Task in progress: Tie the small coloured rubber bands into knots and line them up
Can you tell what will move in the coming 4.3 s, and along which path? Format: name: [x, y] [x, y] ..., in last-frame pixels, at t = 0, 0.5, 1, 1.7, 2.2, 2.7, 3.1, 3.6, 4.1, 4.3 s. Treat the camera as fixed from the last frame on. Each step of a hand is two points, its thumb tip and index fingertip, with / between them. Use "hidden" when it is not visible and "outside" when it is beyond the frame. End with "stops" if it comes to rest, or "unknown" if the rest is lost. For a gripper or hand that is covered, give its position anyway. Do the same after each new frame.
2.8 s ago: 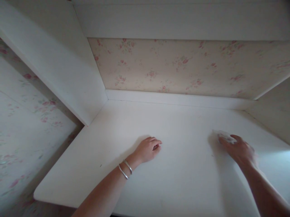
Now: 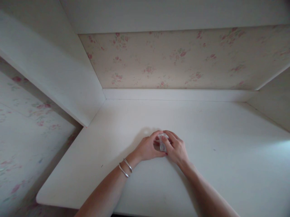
small clear plastic box: [162, 142] [160, 142] [157, 135] [140, 121] [128, 109] [145, 130] [159, 144] [158, 148] stops
clear plastic lid: [164, 142] [165, 138] [180, 131] [176, 129] [173, 130] [174, 133] [166, 146] [165, 151] stops
bunch of small coloured rubber bands: hidden hidden [158, 138] [142, 121] [132, 114] stops
left hand: [166, 155]/[163, 133] [166, 154]/[162, 132] [162, 145]/[155, 125] [145, 127]/[137, 113] [121, 114]/[131, 108] [152, 136]/[143, 119] [163, 155]/[160, 131] [161, 159]/[163, 137] [157, 159]/[159, 134] [159, 148]/[159, 134]
right hand: [164, 137]/[161, 132] [167, 136]/[165, 131] [182, 128]/[181, 125] [178, 129]/[180, 124] [175, 130]/[177, 124] [170, 135]/[177, 124] [162, 149]/[160, 133] [160, 156]/[157, 137] [159, 156]/[158, 134] [158, 157]/[156, 135]

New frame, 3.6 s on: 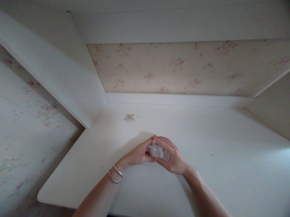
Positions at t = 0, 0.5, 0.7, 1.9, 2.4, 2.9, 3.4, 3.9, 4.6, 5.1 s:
small clear plastic box: [156, 151] [157, 149] [156, 150] [157, 142] [156, 141] [155, 140] [155, 139] [156, 139] [155, 140] [156, 143]
clear plastic lid: [162, 153] [163, 151] [162, 152] [158, 140] [157, 138] [156, 137] [156, 136] [156, 137] [155, 137] [156, 141]
left hand: [158, 162]/[161, 140] [155, 161]/[158, 137] [157, 150]/[157, 137] [154, 141]/[151, 135] [153, 140]/[150, 131] [156, 146]/[150, 130] [156, 147]/[150, 131] [157, 149]/[151, 131] [157, 150]/[152, 131] [154, 140]/[155, 136]
right hand: [157, 159]/[155, 139] [156, 159]/[157, 136] [155, 160]/[155, 138] [164, 138]/[163, 133] [164, 139]/[162, 132] [164, 139]/[161, 132] [159, 142]/[162, 131] [159, 142]/[161, 132] [160, 141]/[161, 132] [164, 137]/[162, 135]

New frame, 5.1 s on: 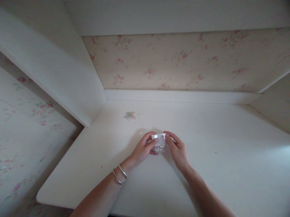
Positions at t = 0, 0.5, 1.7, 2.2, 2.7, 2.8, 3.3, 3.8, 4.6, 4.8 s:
small clear plastic box: [159, 142] [158, 141] [217, 120] [228, 128] [230, 128] stops
clear plastic lid: [159, 140] [158, 138] [217, 118] [228, 125] [230, 126] stops
left hand: [156, 139]/[156, 134] [154, 137]/[154, 132] [155, 141]/[155, 134] [144, 134]/[146, 133] [138, 114]/[130, 110] [139, 113]/[132, 111] [133, 112]/[134, 112] [131, 115]/[132, 113] [134, 112]/[136, 112] [132, 112]/[135, 110]
right hand: [166, 136]/[164, 133] [166, 136]/[164, 132] [219, 122]/[223, 121] [236, 131]/[237, 132] [219, 133]/[219, 130] [204, 136]/[202, 133] [182, 144]/[180, 143] [180, 145]/[177, 145] [177, 148]/[174, 149] [177, 148]/[174, 150]

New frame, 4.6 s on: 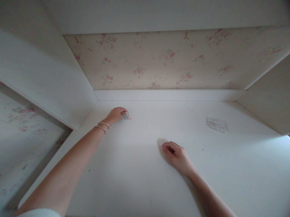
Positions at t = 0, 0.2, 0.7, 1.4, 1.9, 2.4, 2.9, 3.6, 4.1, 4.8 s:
bunch of small coloured rubber bands: [125, 116] [125, 116] [135, 122] [152, 128] stops
small pink rubber band: hidden hidden hidden hidden hidden hidden [153, 132] [148, 143] [143, 147] [143, 147]
left hand: [125, 113]/[127, 113] [122, 113]/[125, 110] [137, 122]/[138, 120] [141, 128]/[142, 127] [136, 139]/[139, 139] [138, 141]/[140, 142] [139, 142]/[141, 142] [138, 141]/[141, 142] [139, 143]/[143, 143] [151, 133]/[151, 131]
right hand: [164, 147]/[162, 149] [164, 148]/[162, 149] [164, 148]/[162, 149] [165, 149]/[162, 151] [153, 144]/[150, 142] [150, 139]/[148, 138] [153, 134]/[152, 133] [149, 144]/[148, 144] [150, 143]/[148, 143] [163, 132]/[161, 132]

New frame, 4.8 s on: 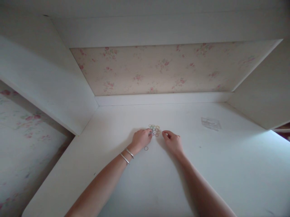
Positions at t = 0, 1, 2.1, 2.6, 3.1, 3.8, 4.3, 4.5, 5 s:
small pink rubber band: [151, 133] [150, 130] [147, 148] [146, 148] hidden hidden hidden hidden hidden
small pink rubber band: hidden hidden [157, 135] [156, 134] [155, 135] [149, 145] [145, 148] [145, 147] hidden
left hand: [152, 135]/[152, 132] [151, 131]/[151, 129] [146, 151]/[149, 151] [145, 149]/[148, 150] [145, 149]/[148, 150] [141, 145]/[143, 145] stops
right hand: [164, 133]/[162, 133] [164, 133]/[161, 134] [161, 135]/[159, 133] [157, 136]/[155, 135] [157, 137]/[156, 136] [151, 146]/[149, 146] [148, 150]/[144, 151] [150, 146]/[148, 147] [161, 138]/[158, 138]

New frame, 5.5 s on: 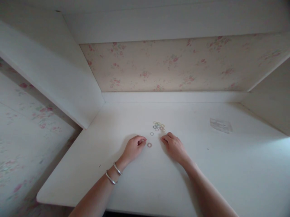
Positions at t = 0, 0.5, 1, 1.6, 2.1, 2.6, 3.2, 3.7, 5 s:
small pink rubber band: [161, 139] [149, 145] [149, 145] hidden hidden hidden hidden hidden hidden
small pink rubber band: hidden hidden hidden hidden hidden [161, 129] [162, 131] [163, 132] [148, 143]
left hand: [145, 141]/[147, 141] [145, 141]/[147, 141] [147, 140]/[148, 139] [163, 129]/[163, 129] [161, 127]/[162, 128] [148, 142]/[150, 142] [147, 147]/[151, 145] [147, 146]/[152, 144] [145, 141]/[147, 144]
right hand: [163, 139]/[161, 141] [153, 146]/[149, 147] [159, 140]/[156, 141] [172, 130]/[169, 131] [171, 130]/[168, 131] [164, 133]/[161, 129] [164, 133]/[163, 134] [165, 134]/[163, 135] [153, 145]/[150, 146]

